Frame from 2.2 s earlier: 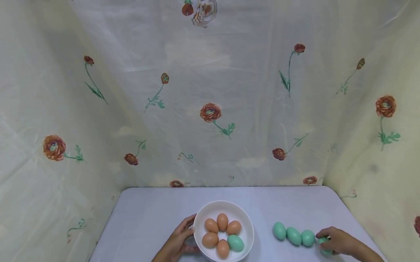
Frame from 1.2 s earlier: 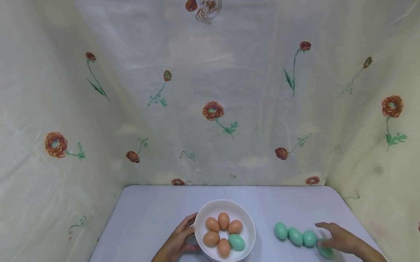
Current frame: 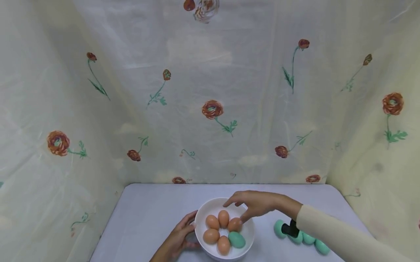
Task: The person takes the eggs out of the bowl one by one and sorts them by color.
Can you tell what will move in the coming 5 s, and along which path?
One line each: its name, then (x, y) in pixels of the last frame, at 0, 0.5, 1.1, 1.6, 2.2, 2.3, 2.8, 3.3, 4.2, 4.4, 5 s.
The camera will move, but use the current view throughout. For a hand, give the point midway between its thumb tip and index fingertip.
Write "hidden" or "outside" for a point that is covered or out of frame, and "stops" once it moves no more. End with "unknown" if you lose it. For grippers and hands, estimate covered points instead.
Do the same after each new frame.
green egg: (237, 239) (237, 239) (237, 239) (235, 238) (231, 241) (230, 242) (232, 241) (232, 229) (286, 207) (305, 214) (341, 235)
right hand: (238, 210) (235, 223) (235, 235) (234, 234) (237, 241) (237, 242) (239, 239) (239, 228) (283, 206) (300, 212) (333, 230)

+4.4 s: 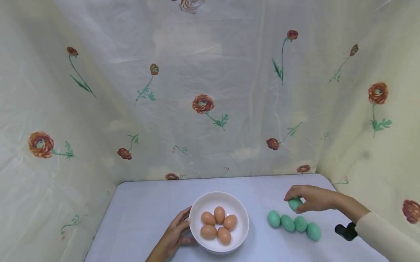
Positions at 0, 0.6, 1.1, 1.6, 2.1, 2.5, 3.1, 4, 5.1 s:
green egg: (296, 205) (331, 222) (329, 232) (326, 235) stops
right hand: (291, 202) (322, 218) (323, 226) (320, 227) (320, 229) (318, 226) (298, 207) (235, 206) (213, 214)

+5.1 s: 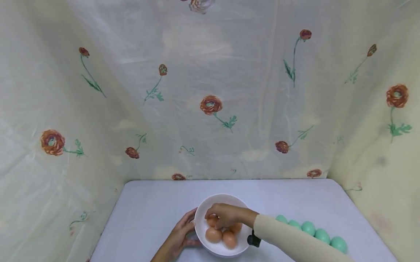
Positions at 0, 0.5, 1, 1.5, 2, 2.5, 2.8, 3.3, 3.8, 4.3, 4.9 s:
brown egg: (213, 220) (212, 223) (213, 221) (229, 214) (263, 216) (290, 245) (297, 261) outside stops
right hand: (219, 216) (218, 221) (220, 217) (232, 208) (263, 211) (288, 237) (294, 250) (294, 251) (297, 250) (275, 223) (237, 208)

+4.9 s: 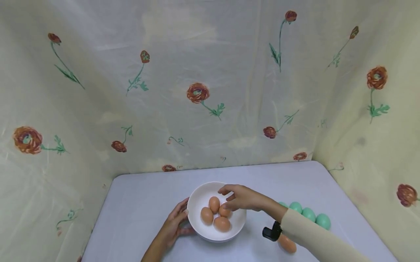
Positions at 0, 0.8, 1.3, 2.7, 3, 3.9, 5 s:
brown egg: (214, 205) (211, 206) (209, 205) hidden hidden (221, 203) (288, 218)
right hand: (228, 196) (213, 200) (215, 201) (218, 209) (217, 207) (223, 197) (285, 209)

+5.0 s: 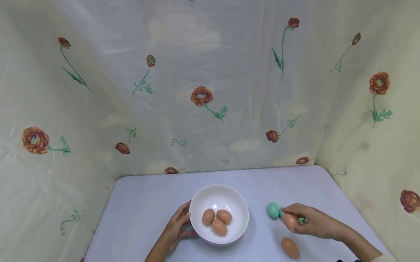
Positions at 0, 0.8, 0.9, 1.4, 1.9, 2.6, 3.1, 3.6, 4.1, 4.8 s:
brown egg: (291, 222) (302, 245) (301, 244) (301, 247) stops
right hand: (288, 213) (297, 234) (297, 235) (295, 238) (296, 229) (259, 210) (236, 204) (227, 206) (227, 212) (223, 213)

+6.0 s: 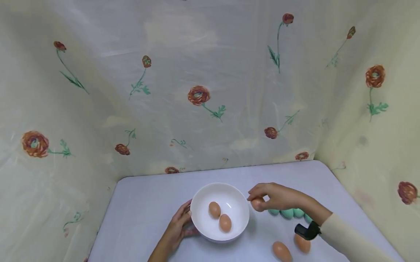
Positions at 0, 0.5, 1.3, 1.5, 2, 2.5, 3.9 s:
brown egg: (258, 204) (303, 220) (317, 242) (316, 243) (315, 244) (314, 243) hidden
right hand: (256, 200) (298, 214) (312, 232) (311, 232) (309, 233) (303, 220) (224, 199)

